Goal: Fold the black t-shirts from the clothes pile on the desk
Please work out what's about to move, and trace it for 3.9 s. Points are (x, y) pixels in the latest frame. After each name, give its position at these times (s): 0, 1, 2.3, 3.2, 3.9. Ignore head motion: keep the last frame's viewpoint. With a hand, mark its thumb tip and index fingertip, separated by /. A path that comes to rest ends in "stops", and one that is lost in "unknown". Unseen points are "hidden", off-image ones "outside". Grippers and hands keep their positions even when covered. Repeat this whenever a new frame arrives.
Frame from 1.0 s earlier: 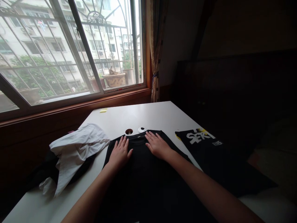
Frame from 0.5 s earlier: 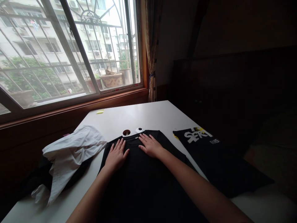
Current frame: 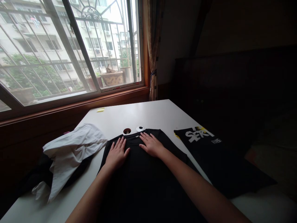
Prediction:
left hand: (129, 149)/(127, 140) (129, 149)/(129, 140) (107, 145)/(107, 138) (68, 134)/(64, 135) unknown

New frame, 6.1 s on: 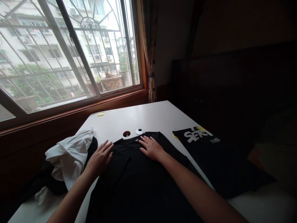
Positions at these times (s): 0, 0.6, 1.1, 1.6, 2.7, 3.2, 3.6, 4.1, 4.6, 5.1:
black Nike t-shirt: (141, 189) (139, 190) (140, 184) (143, 172) (152, 173) (153, 174) (155, 174) (156, 177) (160, 175) (160, 174)
left hand: (112, 153)/(114, 145) (117, 157)/(116, 148) (114, 152)/(112, 144) (113, 148)/(108, 142) (117, 153)/(118, 145) (115, 154)/(116, 145) (112, 158)/(113, 149) (112, 183)/(111, 168) (100, 197)/(105, 180) (124, 144)/(122, 138)
right hand: (140, 148)/(139, 140) (154, 149)/(154, 148) (153, 149)/(151, 140) (146, 137)/(143, 131) (177, 144)/(178, 143) (211, 174)/(210, 169) (216, 144)/(216, 147) (192, 125)/(192, 126) (180, 124)/(181, 121) (188, 130)/(187, 125)

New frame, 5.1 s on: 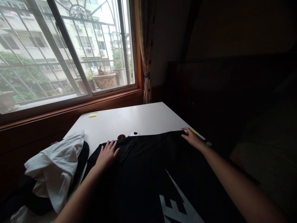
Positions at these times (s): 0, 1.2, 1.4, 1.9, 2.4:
black Nike t-shirt: (157, 183) (152, 178) (153, 177) (152, 174) (152, 171)
right hand: (182, 135)/(182, 129) (181, 139)/(178, 131) (180, 135)/(177, 130) (165, 128)/(163, 126) (168, 128)/(167, 124)

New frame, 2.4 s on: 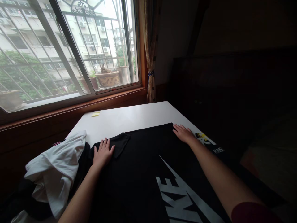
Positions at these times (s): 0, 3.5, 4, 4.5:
black Nike t-shirt: (155, 177) hidden hidden (151, 170)

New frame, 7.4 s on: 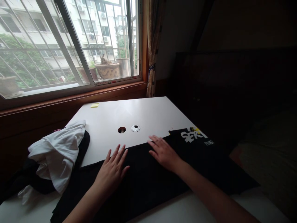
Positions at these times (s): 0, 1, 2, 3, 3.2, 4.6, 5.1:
black Nike t-shirt: (139, 180) (140, 179) (140, 179) (135, 184) (135, 184) (138, 182) (140, 181)
left hand: (127, 166)/(129, 151) (97, 170)/(98, 157) (93, 190)/(91, 171) (51, 213)/(52, 212) (58, 209)/(55, 210) (59, 204)/(60, 192) (128, 172)/(127, 157)
right hand: (152, 151)/(149, 141) (180, 144)/(177, 135) (181, 143)/(178, 136) (182, 144)/(182, 136) stops

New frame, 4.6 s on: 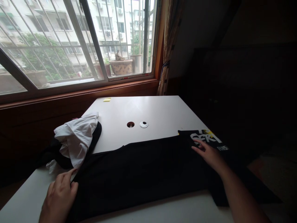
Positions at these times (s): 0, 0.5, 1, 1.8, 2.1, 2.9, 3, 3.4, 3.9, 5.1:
left hand: (76, 179)/(76, 169) (134, 163)/(135, 149) (115, 164)/(114, 151) (111, 164)/(110, 151) (110, 164)/(108, 151) (102, 166)/(100, 152) (102, 165)/(100, 152) (102, 165)/(101, 152) (107, 163)/(113, 151) (145, 153)/(148, 143)
right hand: (194, 146)/(193, 141) (194, 145)/(193, 139) (194, 145)/(192, 138) (154, 165)/(150, 149) (171, 154)/(168, 141) (187, 146)/(186, 137) stops

